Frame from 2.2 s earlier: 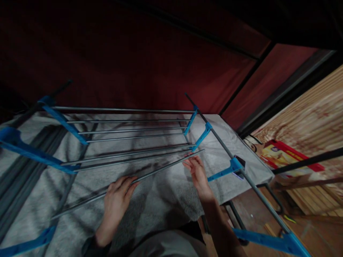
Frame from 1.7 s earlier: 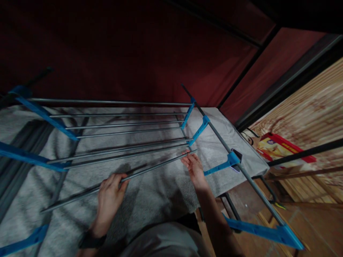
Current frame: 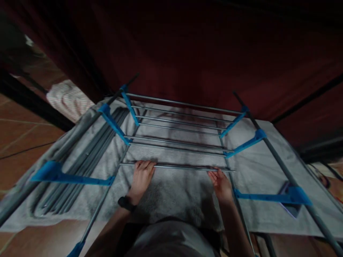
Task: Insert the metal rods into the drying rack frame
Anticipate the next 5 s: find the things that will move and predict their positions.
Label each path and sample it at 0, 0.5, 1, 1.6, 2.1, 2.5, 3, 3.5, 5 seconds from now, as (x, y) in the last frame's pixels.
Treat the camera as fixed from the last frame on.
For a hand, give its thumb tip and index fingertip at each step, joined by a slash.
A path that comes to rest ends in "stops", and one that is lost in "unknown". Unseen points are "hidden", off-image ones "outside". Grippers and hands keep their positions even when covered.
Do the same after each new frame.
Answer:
gray metal rod: (177, 167) (183, 167) (185, 166) (185, 166) (185, 167) (183, 168) (183, 166) (177, 166) (177, 166)
left hand: (154, 167)/(158, 166) (138, 160)/(130, 155) (139, 158)/(137, 158) (146, 159)/(144, 162) (147, 161)/(145, 161) (147, 161)/(145, 160) (150, 159)/(146, 160) (151, 162)/(144, 164) (151, 160)/(146, 164)

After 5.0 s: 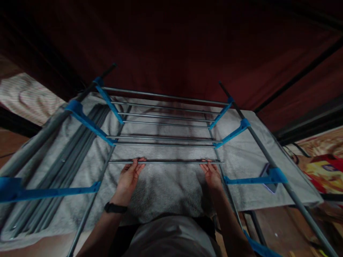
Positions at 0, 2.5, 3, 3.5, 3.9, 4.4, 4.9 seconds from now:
gray metal rod: (168, 162) (164, 158) (166, 158) (162, 165) (161, 167) stops
left hand: (139, 160)/(135, 165) (134, 162)/(135, 165) (158, 166)/(160, 155) (156, 171)/(162, 164) (159, 174)/(160, 169) (158, 175)/(161, 170) (161, 173)/(163, 169)
right hand: (208, 162)/(209, 163) (221, 155)/(221, 153) (223, 155)/(223, 154) (224, 150)/(224, 152) (228, 151)/(227, 152) (232, 151)/(227, 152) (221, 153)/(219, 154)

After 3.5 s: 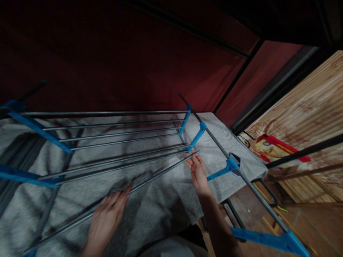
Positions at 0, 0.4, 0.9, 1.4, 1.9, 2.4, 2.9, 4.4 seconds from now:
left hand: (126, 199)/(133, 188) (129, 202)/(132, 195) (129, 204)/(132, 196) (132, 201)/(134, 194) (132, 201)/(134, 194) (131, 199)/(131, 195) (133, 200)/(134, 196) (114, 201)/(116, 196)
right hand: (193, 154)/(194, 155) (196, 153)/(196, 155) (199, 153)/(196, 154) (191, 157)/(190, 158) (188, 160)/(189, 159) (188, 160)/(187, 159) (189, 159)/(189, 159) (196, 154)/(197, 159)

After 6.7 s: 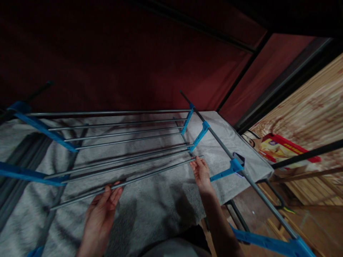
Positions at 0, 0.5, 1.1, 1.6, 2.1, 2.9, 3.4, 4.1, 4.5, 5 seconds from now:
gray metal rod: (138, 178) (137, 179) (136, 179) (138, 178) (135, 181) (134, 181) (140, 178) (147, 176) (155, 176) (154, 176)
left hand: (111, 188)/(105, 195) (112, 187)/(104, 197) (112, 188)/(106, 192) (115, 187)/(106, 194) (123, 186)/(117, 187) (136, 181)/(130, 184) (131, 183)/(127, 187) (101, 191)/(95, 196) (87, 196)/(81, 201) (85, 198)/(79, 198)
right hand: (196, 157)/(199, 162) (201, 155)/(198, 156) (197, 157)/(197, 159) (193, 160)/(196, 161) (191, 160)/(194, 162) (181, 162)/(185, 161) (181, 163)/(183, 163) (187, 164)/(189, 164) (188, 166)/(190, 166) (189, 166)/(191, 166)

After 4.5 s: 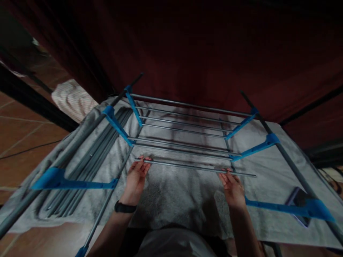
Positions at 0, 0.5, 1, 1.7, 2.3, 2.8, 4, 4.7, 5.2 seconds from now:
gray metal rod: (193, 168) (192, 167) (187, 165) (182, 170) (178, 170) (177, 169) (188, 174) (191, 169) (190, 168)
left hand: (145, 159)/(141, 161) (144, 160)/(140, 158) (147, 164)/(142, 161) (163, 174)/(163, 168) (159, 176)/(160, 170) (159, 174)/(159, 170) (170, 176)/(171, 176) (145, 163)/(141, 157) (140, 159)/(139, 157)
right hand: (228, 173)/(229, 174) (227, 173)/(230, 174) (227, 168)/(229, 170) (227, 167)/(228, 169) (247, 167)/(246, 169) (247, 166)/(247, 170) (228, 173)/(231, 174) unknown

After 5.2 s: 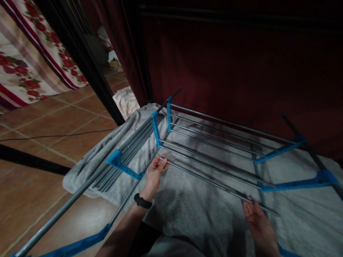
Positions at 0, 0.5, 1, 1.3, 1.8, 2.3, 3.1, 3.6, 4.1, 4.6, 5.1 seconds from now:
gray metal rod: (211, 182) (212, 183) (209, 182) (209, 181) (203, 179) (201, 177) (199, 178) stops
left hand: (168, 159)/(166, 157) (168, 158)/(167, 159) (169, 159)/(165, 163) (170, 159)/(166, 162) (178, 167)/(174, 167) (179, 169)/(174, 170) (177, 169)/(174, 169) (177, 169)/(175, 168) (179, 170)/(176, 168) (178, 170)/(175, 168) (177, 168)/(173, 169)

